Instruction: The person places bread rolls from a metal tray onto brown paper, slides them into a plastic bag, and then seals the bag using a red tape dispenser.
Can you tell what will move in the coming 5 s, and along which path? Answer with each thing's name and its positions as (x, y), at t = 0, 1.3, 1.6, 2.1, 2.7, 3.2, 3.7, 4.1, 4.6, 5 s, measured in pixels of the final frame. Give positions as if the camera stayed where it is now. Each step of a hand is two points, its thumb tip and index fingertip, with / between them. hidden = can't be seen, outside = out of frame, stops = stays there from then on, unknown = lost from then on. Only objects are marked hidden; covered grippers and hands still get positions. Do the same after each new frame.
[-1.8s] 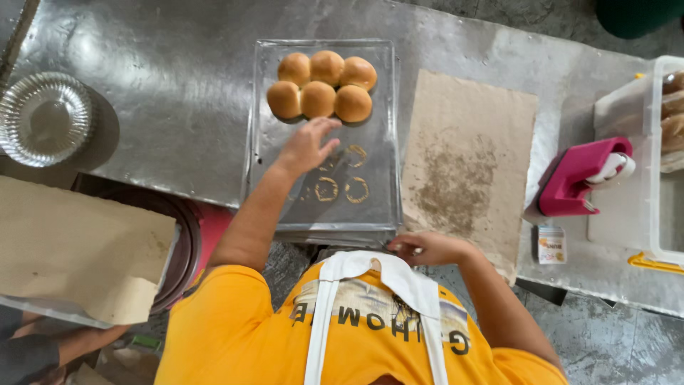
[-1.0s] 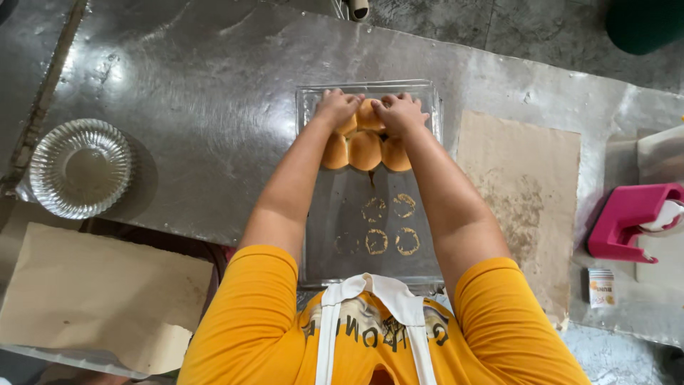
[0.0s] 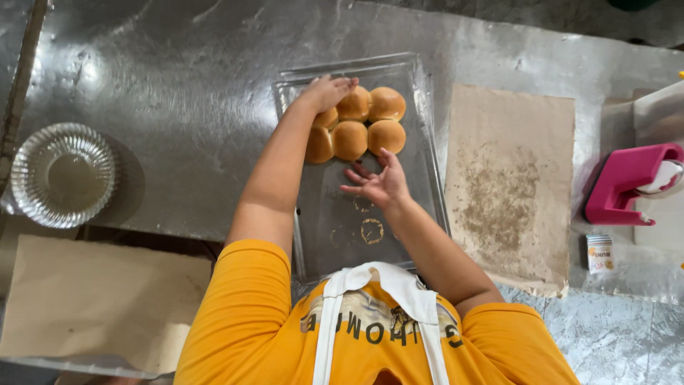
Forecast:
cluster of six bread rolls: (352, 123) (351, 117) (367, 138) (517, 250) (524, 237) (532, 233) (518, 218) (547, 203) stops
left hand: (357, 83)/(349, 79) (344, 78)/(336, 76) (359, 95)/(356, 89) (528, 181)/(557, 140) (463, 189)/(453, 181) (460, 188)/(443, 163) (478, 199)/(480, 168) (426, 194)/(422, 161) (398, 197)/(380, 169) (400, 197)/(383, 170)
right hand: (383, 149)/(377, 155) (387, 139)/(384, 142) (402, 160)/(394, 148) (404, 240)/(398, 224) (513, 210)/(524, 201) (508, 217)/(516, 204) (602, 257)/(583, 267) outside outside outside

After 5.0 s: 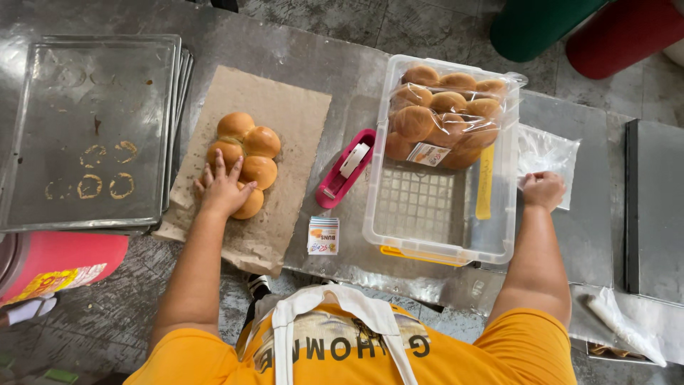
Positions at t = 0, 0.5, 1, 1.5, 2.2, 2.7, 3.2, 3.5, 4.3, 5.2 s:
clear plastic bag: (547, 163) (599, 150) (523, 129) (412, 155) (335, 113) (316, 111) (324, 106) (324, 105) (321, 109) (315, 107)
left hand: (256, 183)/(241, 156) (257, 177)/(242, 150) (354, 192)/(349, 114) (344, 212)/(339, 204) (321, 150)/(326, 148) (316, 145)/(286, 121) (311, 151)/(313, 148) (306, 147)/(311, 144) (304, 155)/(300, 153) (303, 148)/(300, 146)
right hand: (528, 169)/(533, 171) (588, 177)/(596, 183) (572, 195)/(567, 176) (458, 131)/(467, 132) (317, 177)/(341, 150) (342, 150)/(340, 147) (344, 157)/(346, 158) (348, 158)/(349, 156) (352, 160)/(356, 156) (334, 158)/(339, 159)

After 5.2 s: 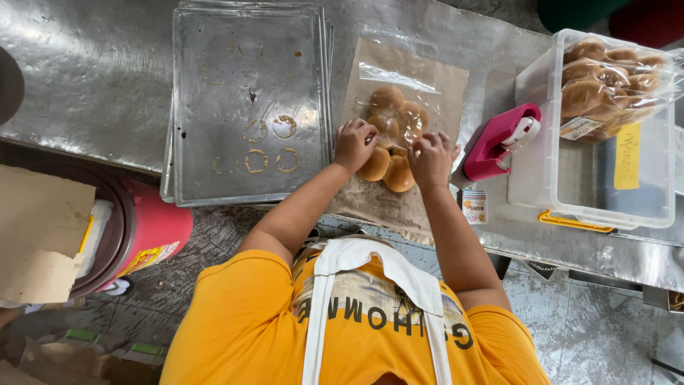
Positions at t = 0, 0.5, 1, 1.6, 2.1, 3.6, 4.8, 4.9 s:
clear plastic bag: (398, 96) (403, 103) (404, 100) (404, 99) (404, 96) (401, 74) (387, 133) (384, 146)
left hand: (377, 138)/(375, 136) (374, 140)/(374, 138) (373, 140)/(375, 136) (371, 141)/(374, 136) (368, 142)/(371, 135) (362, 95)/(360, 89) (342, 189)/(345, 185) (339, 201)/(341, 199)
right hand: (410, 149)/(415, 150) (403, 159)/(414, 155) (413, 154)/(417, 154) (424, 160)/(428, 158) (428, 157)/(432, 156) (432, 113)/(435, 115) (416, 205)/(417, 201) (413, 217)/(413, 214)

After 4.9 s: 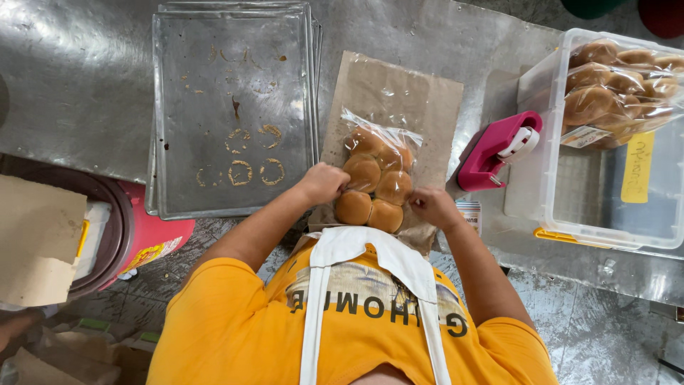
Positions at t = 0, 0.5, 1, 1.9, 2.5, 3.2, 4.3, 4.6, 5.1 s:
cluster of six bread rolls: (377, 181) (377, 181) (396, 90) (390, 112) (390, 112) (390, 112) (390, 112) (394, 116) (390, 196)
clear plastic bag: (383, 134) (381, 165) (394, 102) (385, 127) (390, 123) (389, 114) (393, 121) (403, 114) (404, 167)
small printed paper label: (469, 218) (469, 218) (469, 218) (469, 218) (377, 214) (387, 135) (395, 115) hidden hidden
left hand: (338, 191)/(340, 188) (331, 227)/(332, 228) (350, 166)/(349, 163) (353, 190)/(361, 188) (367, 191)/(379, 185) (381, 175)/(404, 160) (349, 189)/(348, 174) (382, 120)/(376, 113) (404, 93)/(387, 82)
right hand: (413, 205)/(413, 201) (402, 247)/(397, 244) (428, 175)/(431, 174) (477, 221)/(487, 220) (386, 212)/(387, 203) (378, 170)/(389, 149) (432, 203)/(424, 179) (460, 162)/(462, 158) (493, 119)/(497, 114)

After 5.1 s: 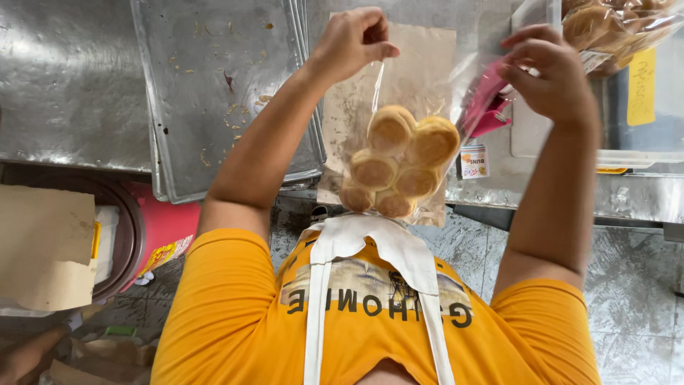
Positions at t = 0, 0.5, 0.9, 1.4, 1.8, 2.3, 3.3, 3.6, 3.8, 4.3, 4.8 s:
cluster of six bread rolls: (397, 166) (389, 125) (387, 124) (387, 122) (393, 125) (405, 120) (417, 101) (416, 105) (417, 112) (411, 114) (409, 122)
clear plastic bag: (408, 134) (389, 111) (387, 110) (387, 108) (393, 112) (392, 113) (405, 102) (404, 106) (408, 111) (402, 113) (401, 122)
left hand: (400, 53)/(381, 44) (363, 87)/(345, 71) (365, 100)/(344, 72) (368, 111)/(349, 81) (369, 121)/(353, 86) (344, 112)/(337, 91) (342, 101)/(334, 98) (341, 97)/(342, 103) (351, 107)/(353, 113) (376, 145)/(389, 130) (400, 137)/(415, 119)
right hand: (499, 69)/(504, 63) (426, 111)/(434, 104) (405, 124)/(408, 116) (388, 128)/(390, 127) (418, 150)/(429, 144) (442, 139)/(456, 119) (409, 140)/(416, 125) (355, 146)/(374, 132) (352, 133)/(363, 126) (359, 148)/(359, 142) (352, 166)/(352, 160)

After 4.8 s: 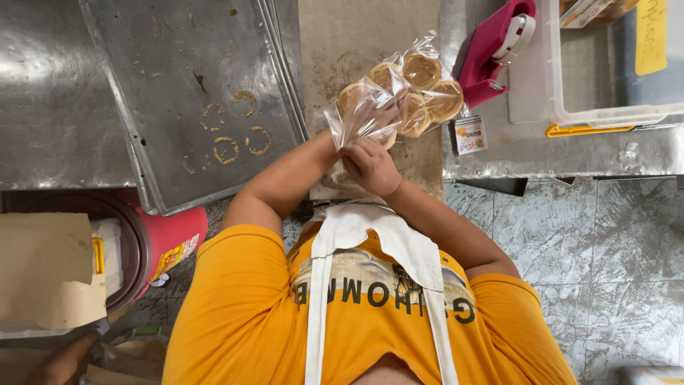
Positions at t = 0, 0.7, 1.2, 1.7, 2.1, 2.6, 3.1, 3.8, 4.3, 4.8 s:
cluster of six bread rolls: (401, 99) (398, 104) (396, 101) (398, 94) (397, 89) (395, 95) (397, 93) (400, 93) (391, 92) outside
clear plastic bag: (392, 101) (390, 105) (387, 104) (389, 96) (388, 93) (386, 99) (385, 101) (388, 98) (386, 90) outside
left hand: (394, 115)/(408, 94) (398, 127)/(411, 103) (390, 121)/(399, 96) (395, 98)/(407, 81) (404, 82)/(406, 74) (371, 118)/(378, 112) (295, 118)/(291, 118) (315, 104)/(313, 102) (336, 109)/(316, 81) outside
right hand: (345, 156)/(344, 150) (391, 159)/(393, 150) (408, 149)/(410, 142) (433, 93)/(438, 76) (430, 90)/(434, 76) (428, 90)/(435, 76) (431, 105)/(437, 88) (370, 88)/(367, 76) (356, 72)/(349, 67) unknown

